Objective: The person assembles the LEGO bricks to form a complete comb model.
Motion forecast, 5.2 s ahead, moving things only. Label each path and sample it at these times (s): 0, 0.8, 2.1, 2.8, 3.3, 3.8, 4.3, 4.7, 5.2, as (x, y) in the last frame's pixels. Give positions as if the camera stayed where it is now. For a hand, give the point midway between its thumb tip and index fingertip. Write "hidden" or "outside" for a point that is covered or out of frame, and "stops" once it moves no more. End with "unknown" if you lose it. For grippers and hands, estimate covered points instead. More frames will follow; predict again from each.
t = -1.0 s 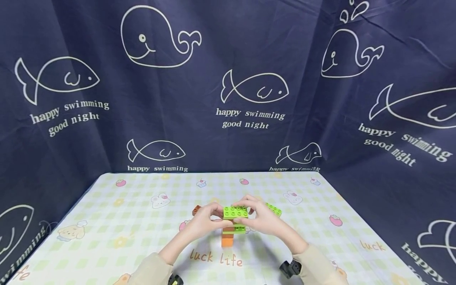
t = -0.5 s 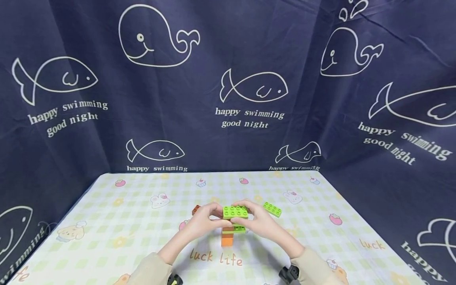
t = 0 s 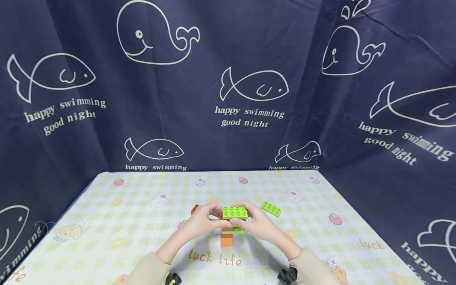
left hand: (232, 221) (226, 216) (209, 203) (206, 205) (204, 210) (203, 211) (203, 214) (202, 211) (206, 209)

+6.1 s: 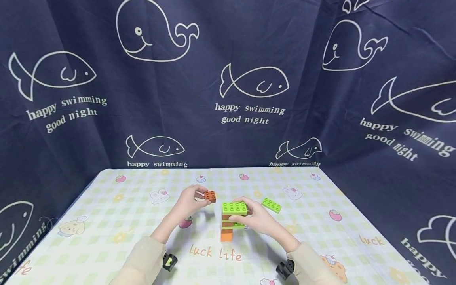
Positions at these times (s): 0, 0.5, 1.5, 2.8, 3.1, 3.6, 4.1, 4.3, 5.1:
brown square LEGO brick: (210, 196) (214, 192) (224, 194) (229, 202) stops
left hand: (213, 198) (217, 193) (227, 196) (231, 203) (232, 203) (236, 204) stops

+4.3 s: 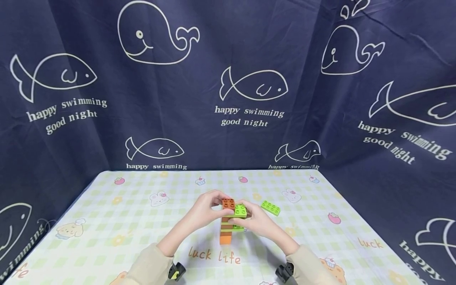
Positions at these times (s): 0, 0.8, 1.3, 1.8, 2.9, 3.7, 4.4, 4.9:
right hand: (233, 214) (233, 214) (234, 214) (234, 214) (250, 213) (259, 207) (266, 203) (267, 202)

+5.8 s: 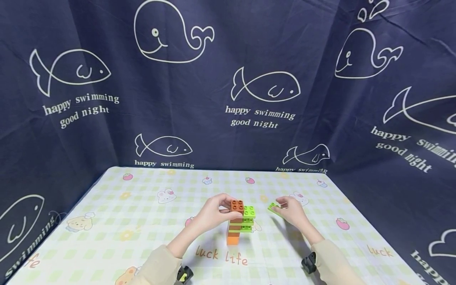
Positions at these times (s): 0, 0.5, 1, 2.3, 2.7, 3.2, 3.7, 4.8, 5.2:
lime green flat LEGO plate: (275, 207) (276, 208) (275, 209) (274, 212) (273, 208) (272, 206) (270, 202) (264, 196) (259, 194)
right hand: (280, 206) (280, 208) (281, 213) (278, 216) (278, 212) (276, 208) (275, 203) (267, 197) (262, 195)

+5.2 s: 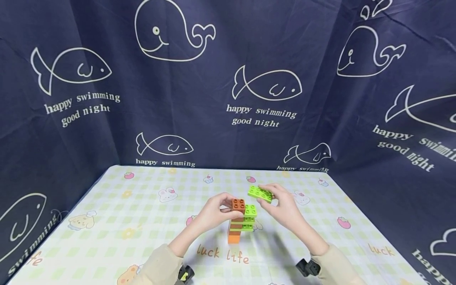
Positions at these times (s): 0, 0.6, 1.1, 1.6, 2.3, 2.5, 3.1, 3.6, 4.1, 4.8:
lime green flat LEGO plate: (261, 193) (253, 197) (249, 199) (247, 202) stops
right hand: (263, 194) (255, 197) (250, 200) (248, 203) (248, 204) (248, 204) (246, 205) (246, 205) (253, 203) (258, 204)

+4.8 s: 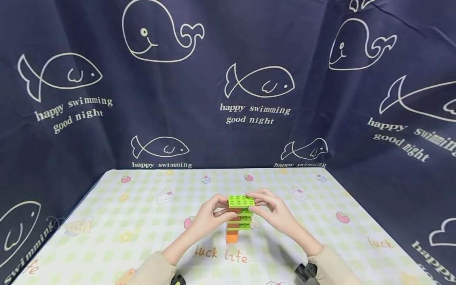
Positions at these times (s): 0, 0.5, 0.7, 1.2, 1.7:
brown square LEGO brick: (234, 209) (232, 203) (229, 196) (226, 199) (226, 200)
lime green flat LEGO plate: (241, 201) (237, 194) (235, 189) (231, 193) (230, 195)
left hand: (238, 210) (234, 203) (231, 197) (228, 198) (228, 202)
right hand: (253, 202) (251, 196) (248, 190) (244, 196) (242, 197)

